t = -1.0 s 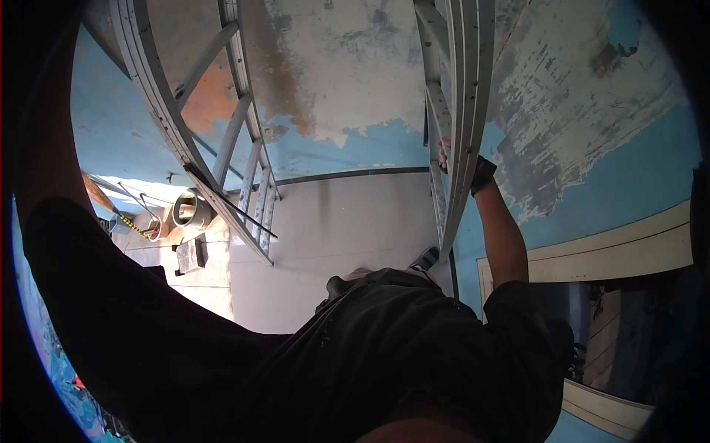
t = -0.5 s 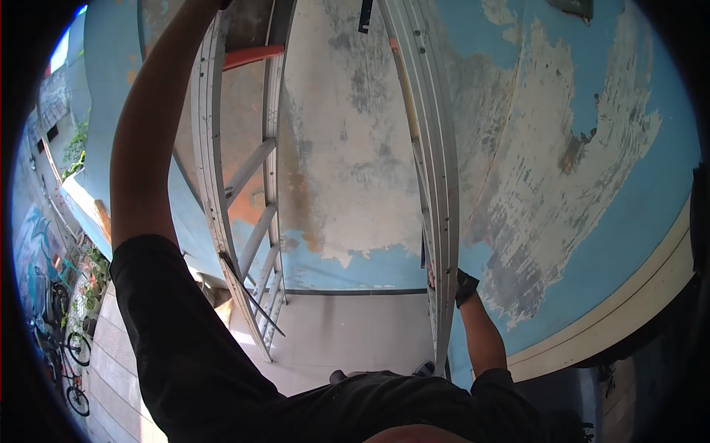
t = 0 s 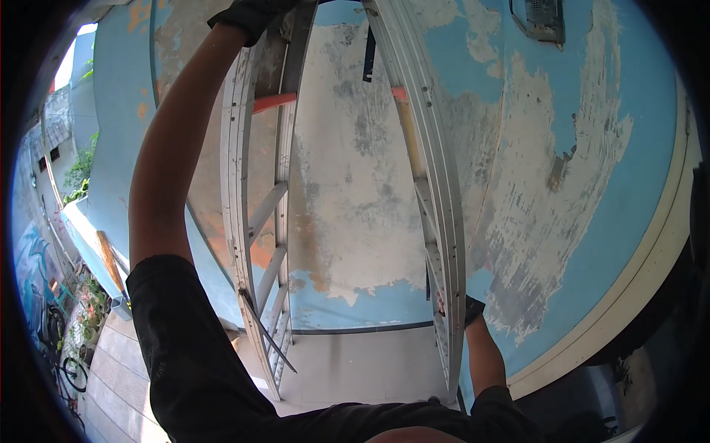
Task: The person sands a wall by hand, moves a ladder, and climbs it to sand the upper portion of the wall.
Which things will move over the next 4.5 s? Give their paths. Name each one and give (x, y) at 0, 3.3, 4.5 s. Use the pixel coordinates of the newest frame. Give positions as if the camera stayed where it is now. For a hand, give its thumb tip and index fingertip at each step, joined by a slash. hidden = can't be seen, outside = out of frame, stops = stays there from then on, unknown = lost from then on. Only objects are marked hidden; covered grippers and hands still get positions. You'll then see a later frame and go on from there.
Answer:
aluminium folding ladder: (344, 188) (329, 179) (331, 178)
left hand: outside (255, 321)/(249, 318) (248, 316)/(243, 317)
right hand: (441, 288)/(435, 296) outside outside

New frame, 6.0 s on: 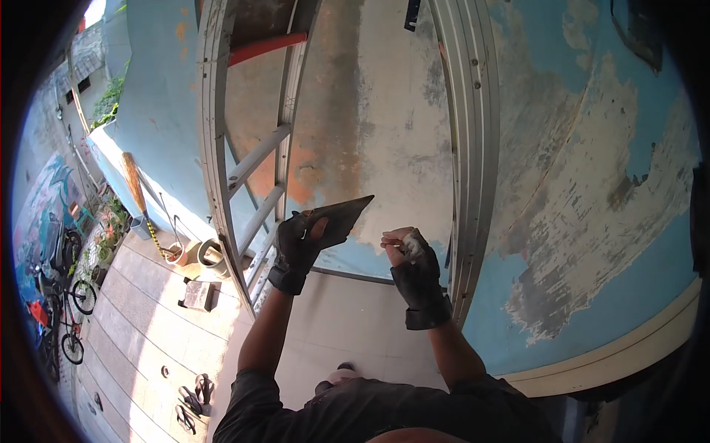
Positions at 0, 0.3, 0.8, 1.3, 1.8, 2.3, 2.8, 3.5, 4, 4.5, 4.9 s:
aluminium folding ladder: (349, 138) (349, 138) (349, 138) (349, 138) (349, 138) (349, 138) (349, 138) (349, 138) (349, 138) (382, 268) (369, 260)
dark sandpaper sheet: (336, 219) (309, 226) (299, 284) (314, 302) (368, 315) (391, 318) (378, 314) (429, 344) (476, 344) (437, 322) (426, 311)
black ladder brace bar: (227, 260) (227, 260) (227, 260) (227, 260) (234, 261) (233, 263) (235, 261) (298, 285) (364, 261) (355, 270) (350, 265)
left hand: (326, 220)/(322, 214) (293, 224)/(290, 221) (290, 283)/(289, 281) (264, 286)/(257, 275) (241, 267)/(237, 268) (242, 274)/(234, 271) (248, 273)/(238, 273) (310, 287)/(305, 289) (302, 252)/(310, 250) (304, 258)/(312, 258) (307, 254)/(312, 252)
right hand: (388, 249)/(386, 236) (480, 283)/(482, 268) (366, 295)/(367, 284) (330, 305)/(333, 298) (378, 324)/(382, 317) (404, 325)/(410, 317) (391, 320)/(395, 312) (439, 350)/(448, 354) (492, 345)/(495, 342) (452, 322)/(451, 319) (441, 315)/(442, 312)

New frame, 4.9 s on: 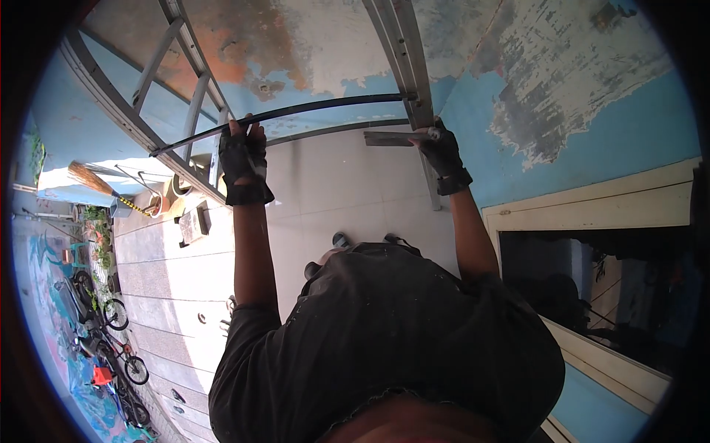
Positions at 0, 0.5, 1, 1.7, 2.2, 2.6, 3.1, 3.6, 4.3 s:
aluminium folding ladder: (288, 94) (281, 95) (276, 96) (270, 92) (264, 96) (264, 97) (261, 88) (264, 95) (255, 112)
dark sandpaper sheet: (393, 138) (375, 138) (366, 136) (355, 136) (354, 145) (353, 150) (352, 155) (361, 161) (359, 225)
black ladder brace bar: (280, 112) (274, 116) (265, 115) (266, 116) (264, 125) (254, 129) stops
left hand: (230, 123)/(238, 118) (224, 126)/(233, 124) (214, 126)/(226, 122) (210, 125)/(220, 124) (225, 146)/(229, 151) (310, 101)/(297, 109) (263, 99)/(267, 94) (130, 140)/(133, 141) (297, 225)/(298, 210)
right hand: (412, 140)/(412, 136) (396, 141)/(397, 139) (382, 140)/(388, 138) (378, 143)/(377, 136) (376, 151)/(379, 147) (375, 154)/(378, 150) (380, 158)/(380, 149) (385, 162)/(388, 156) (373, 238)/(377, 231)

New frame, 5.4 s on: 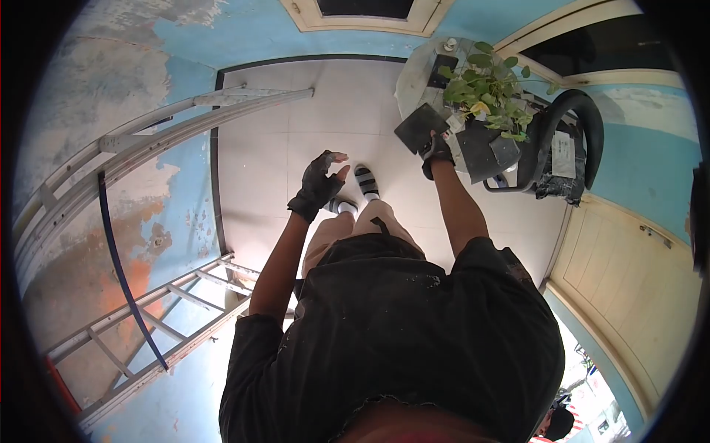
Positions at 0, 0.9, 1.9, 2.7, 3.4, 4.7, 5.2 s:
aluminium folding ladder: (133, 244) (133, 244) (152, 276) (157, 266) (160, 262) (131, 259) (51, 310)
dark sandpaper sheet: (419, 127) (431, 114) stops
black ladder brace bar: (120, 277) (120, 277) (141, 311) (124, 273) (111, 231) stops
left hand: (347, 169)/(346, 157) (212, 261)/(201, 256) (183, 355)/(175, 352) (135, 321)/(130, 316) (130, 295)/(139, 286) (167, 309)/(165, 293) unknown
right hand: (432, 129)/(433, 137) (265, 168)/(261, 150) (162, 347)/(162, 335) (166, 341)/(160, 318) (184, 326)/(193, 313) (204, 337)/(222, 323) (114, 404)/(118, 416)

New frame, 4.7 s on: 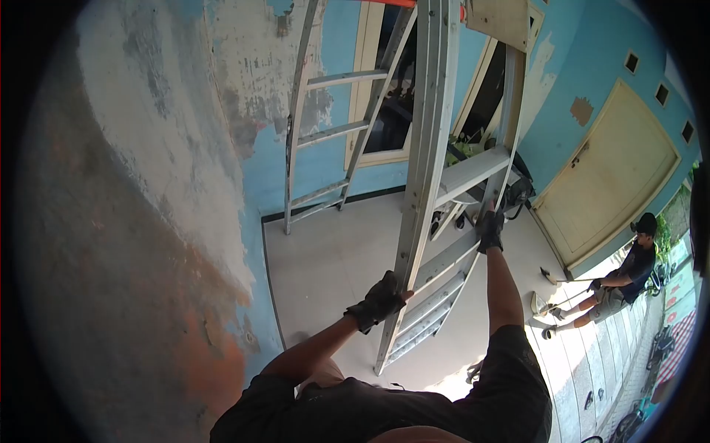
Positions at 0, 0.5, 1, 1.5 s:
aluminium folding ladder: (405, 177) (380, 73) (368, 50) (370, 53)
left hand: (409, 293)/(395, 280) outside outside outside
right hand: (491, 199)/(486, 205) (535, 135)/(545, 124) outside outside

